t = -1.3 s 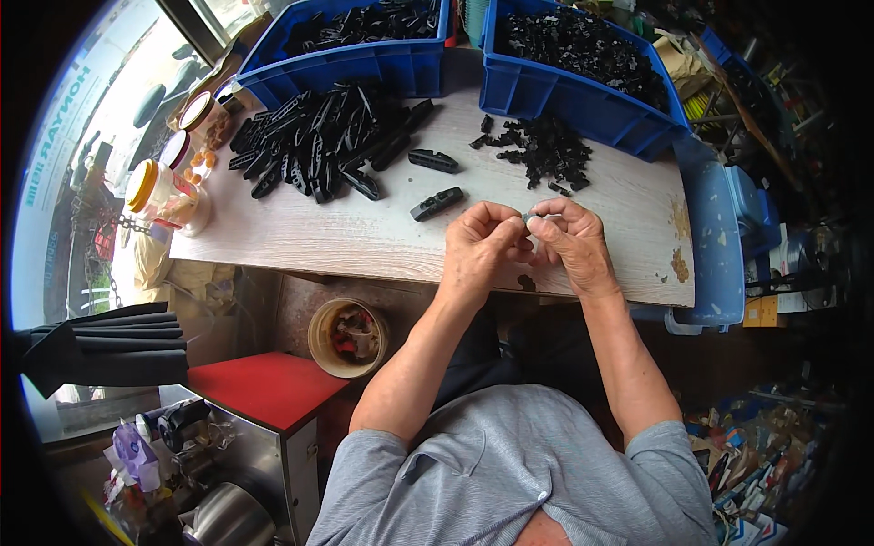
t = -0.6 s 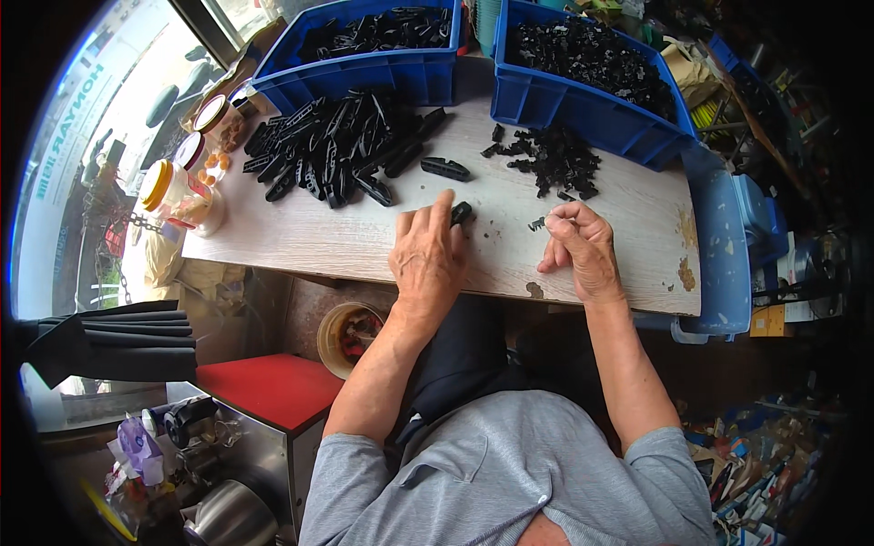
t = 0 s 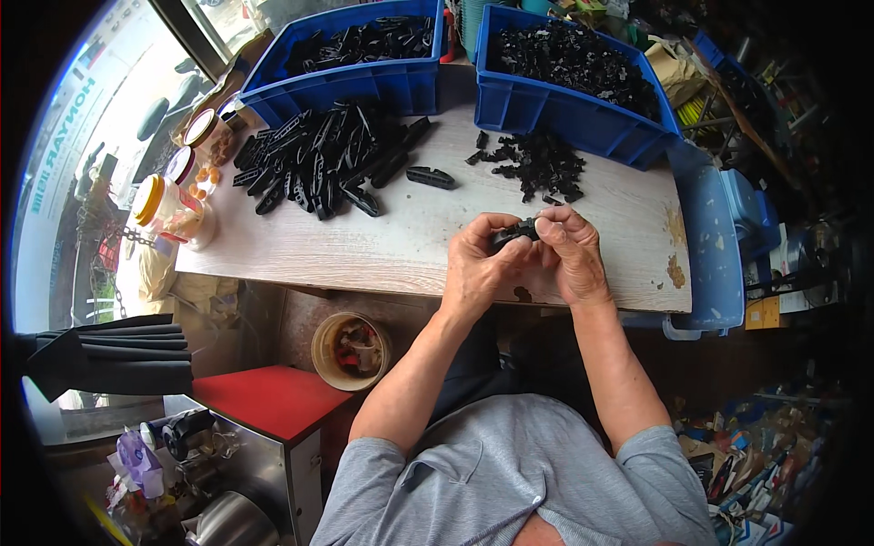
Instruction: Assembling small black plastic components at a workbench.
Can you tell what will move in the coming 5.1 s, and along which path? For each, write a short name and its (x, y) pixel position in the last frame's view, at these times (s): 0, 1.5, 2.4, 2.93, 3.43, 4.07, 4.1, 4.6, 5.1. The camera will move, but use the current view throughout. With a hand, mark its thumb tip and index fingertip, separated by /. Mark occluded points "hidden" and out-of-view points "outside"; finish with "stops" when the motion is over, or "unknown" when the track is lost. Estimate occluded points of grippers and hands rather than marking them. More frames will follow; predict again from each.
oblong black plastic housing: (513, 233) (643, 202) hidden hidden hidden hidden hidden hidden hidden
oblong black plastic housing: (430, 177) (440, 178) (477, 207) (471, 216) (471, 216) (471, 216) (471, 216) (477, 221) (485, 211)
small black clip with spring: hidden hidden (552, 199) (556, 206) (536, 242) (525, 237) (525, 238) (533, 231) (534, 228)
left hand: (525, 239)/(518, 224) (428, 187)/(428, 173) (474, 208)/(465, 194) (480, 219)/(469, 205) (532, 234)/(532, 242) (516, 228)/(520, 234) (516, 228)/(520, 235) (488, 222)/(473, 205) (477, 229)/(474, 210)
right hand: (542, 222)/(540, 220) (663, 203)/(651, 220) (555, 205)/(558, 204) (558, 216)/(565, 219) (537, 251)/(538, 248) (530, 246)/(533, 237) (530, 245)/(533, 237) (545, 234)/(546, 233) (547, 229)/(546, 229)

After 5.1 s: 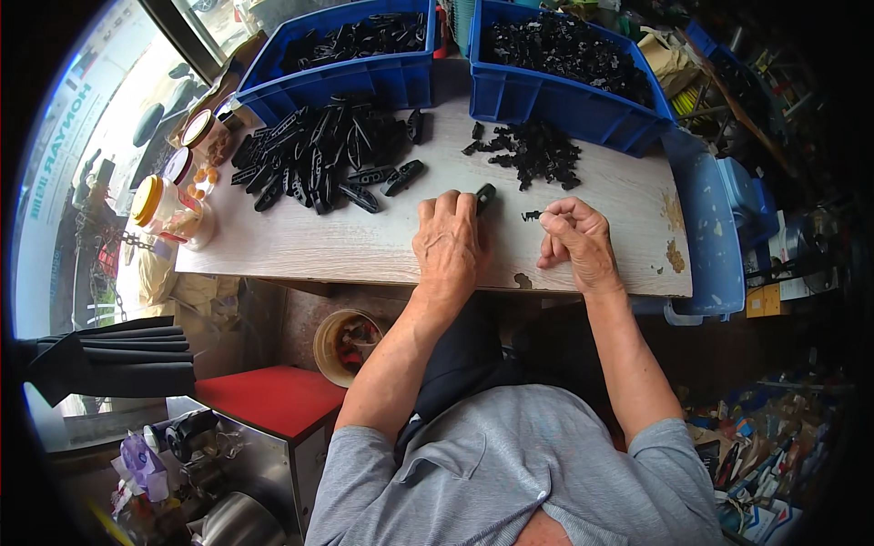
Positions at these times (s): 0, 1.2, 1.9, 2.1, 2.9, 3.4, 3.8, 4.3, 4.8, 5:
oblong black plastic housing: (483, 199) (537, 225) (535, 230) (541, 225) hidden hidden hidden hidden hidden hidden
oblong black plastic housing: (404, 177) (404, 177) (404, 177) (404, 177) (404, 177) (404, 177) (404, 177) (414, 169) (436, 182) (431, 180)
oblong black plastic housing: (359, 197) (359, 197) (359, 197) (359, 197) (359, 197) (359, 197) (359, 197) (359, 197) (363, 200) (380, 200)
small black clip with spring: hidden hidden hidden hidden (479, 153) (515, 198) (525, 214) stops
left hand: (477, 219)/(473, 200) (532, 214)/(534, 223) (527, 221)/(528, 224) (531, 215)/(532, 220) (473, 166)/(474, 151) (500, 209)/(498, 200) (512, 223)/(512, 201) (411, 188)/(406, 168) (429, 199)/(427, 182) (427, 192)/(417, 179)
right hand: (545, 216)/(545, 217) (547, 220)/(548, 217) (547, 211)/(547, 234) (546, 205)/(546, 231) (667, 196)/(655, 204) (541, 206)/(536, 201) (534, 208)/(534, 212) (539, 206)/(540, 208) stops

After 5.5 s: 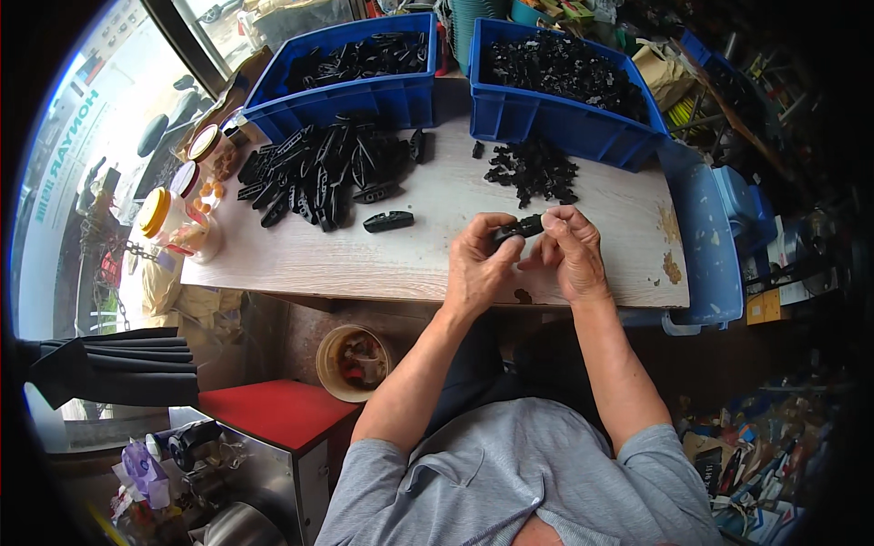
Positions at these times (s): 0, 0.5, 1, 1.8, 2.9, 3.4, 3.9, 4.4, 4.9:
oblong black plastic housing: (518, 229) (521, 227) (522, 227) (604, 210) hidden hidden hidden hidden hidden
oblong black plastic housing: (388, 221) (388, 221) (388, 221) (388, 221) (388, 221) (388, 221) (404, 229) (417, 236) (461, 241)
small black clip with spring: (478, 150) (478, 150) (478, 150) hidden (534, 225) stops
left hand: (519, 239)/(513, 222) (526, 228)/(524, 223) (512, 223)/(513, 228) (476, 153)/(471, 143) (524, 236)/(527, 226) (462, 220)/(446, 199) (406, 236)/(393, 228) (414, 242)/(405, 228) (462, 250)/(450, 228)
right hand: (547, 219)/(545, 221) (538, 222)/(539, 220) (531, 217)/(538, 236) (620, 207)/(618, 236) (540, 226)/(538, 227) (548, 228)/(547, 231) stops

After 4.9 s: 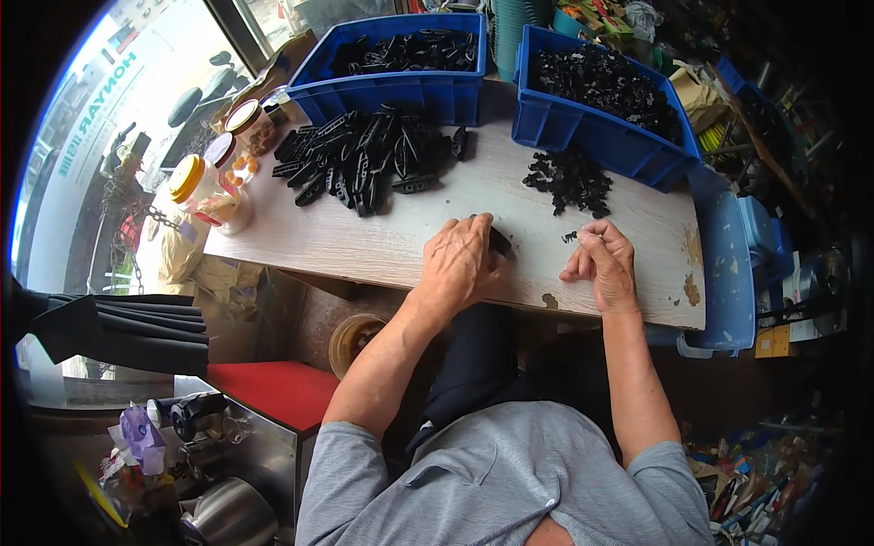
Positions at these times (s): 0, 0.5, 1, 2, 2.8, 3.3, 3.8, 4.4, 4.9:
oblong black plastic housing: (497, 240) (531, 240) (551, 241) (562, 248) hidden hidden hidden hidden hidden
oblong black plastic housing: (415, 183) (415, 183) (415, 183) (415, 183) (415, 183) (415, 183) (415, 183) (437, 182) (463, 209)
small black clip with spring: hidden hidden hidden hidden (561, 215) (575, 238) stops
left hand: (495, 250)/(485, 227) (536, 245)/(528, 232) (563, 244)/(560, 237) (557, 237)/(557, 241) (550, 216)/(552, 213) (570, 239)/(569, 242) (561, 230)/(562, 234) (433, 199)/(430, 172) (459, 218)/(454, 207)
right hand: (584, 232)/(581, 236) (581, 230)/(576, 228) (574, 236)/(573, 233) (569, 238)/(573, 257) (650, 231)/(644, 231) (582, 232)/(580, 235) (575, 233)/(572, 228) (581, 232)/(580, 237) (585, 230)/(583, 233)

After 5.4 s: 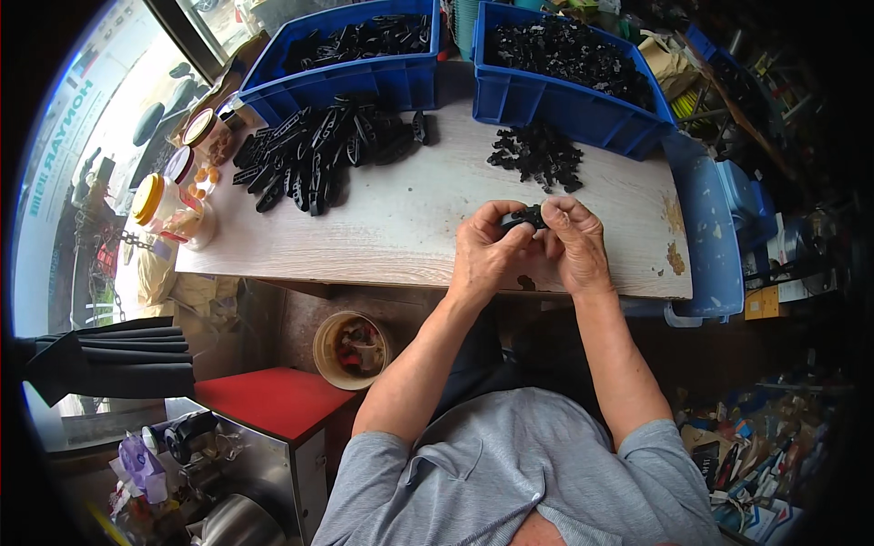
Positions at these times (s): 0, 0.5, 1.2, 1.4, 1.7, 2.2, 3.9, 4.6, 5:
oblong black plastic housing: (522, 218) (534, 223) (530, 227) (572, 211) hidden hidden hidden hidden hidden
oblong black plastic housing: (396, 150) (396, 150) (396, 150) (396, 150) (396, 150) (396, 150) hidden (447, 181) (514, 211)
small black clip with spring: hidden hidden hidden hidden hidden (573, 185) (553, 211) (555, 208) (545, 204)
left hand: (528, 225)/(524, 211) (524, 214)/(524, 215) (519, 218)/(522, 219) (520, 216)/(524, 211) (530, 227)/(532, 222) (536, 235)/(535, 232) (407, 171)/(398, 144) (445, 193)/(438, 182) (511, 219)/(507, 203)
right hand: (548, 207)/(544, 206) (541, 209)/(538, 209) (536, 216)/(544, 235) (595, 200)/(587, 221) (665, 198)/(658, 203) (574, 191)/(578, 186) (563, 211)/(565, 215) (567, 210)/(567, 212) (554, 208)/(553, 208)

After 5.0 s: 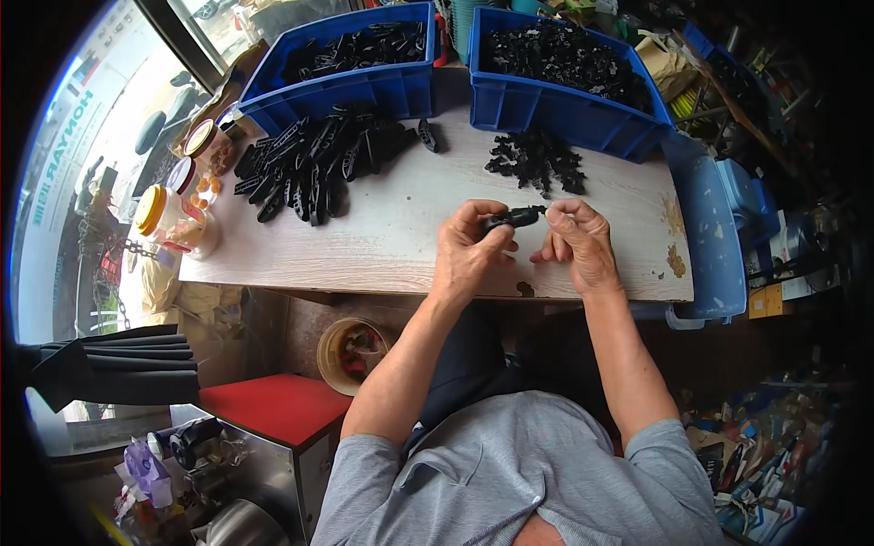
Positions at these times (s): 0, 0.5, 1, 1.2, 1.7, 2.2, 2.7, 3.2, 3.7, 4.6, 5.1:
oblong black plastic housing: (511, 218) (519, 224) (528, 223) (531, 232) (639, 194) hidden hidden hidden hidden hidden hidden
oblong black plastic housing: (429, 135) (429, 135) (429, 135) (429, 135) (429, 135) (429, 135) (429, 135) (429, 135) (429, 135) (452, 147) (462, 169)
small black clip with spring: hidden hidden hidden hidden hidden hidden (545, 189) (539, 206) (523, 204) stops
left hand: (508, 227)/(504, 210) (529, 229)/(527, 219) (518, 218)/(518, 219) (521, 223)/(520, 225) (526, 226)/(527, 226) (531, 232)/(529, 232) (530, 223)/(530, 223) (530, 202)/(529, 203) (512, 199)/(520, 201) (457, 184)/(457, 171) (459, 173)/(448, 178)
right hand: (551, 214)/(550, 213) (542, 221)/(543, 218) (534, 210)/(540, 232) (536, 216)/(545, 240) (651, 198)/(638, 218) (560, 191)/(566, 196) (544, 196)/(552, 199) (537, 210)/(540, 210) (527, 211)/(529, 204) (537, 209)/(539, 210) (540, 206)/(542, 210)

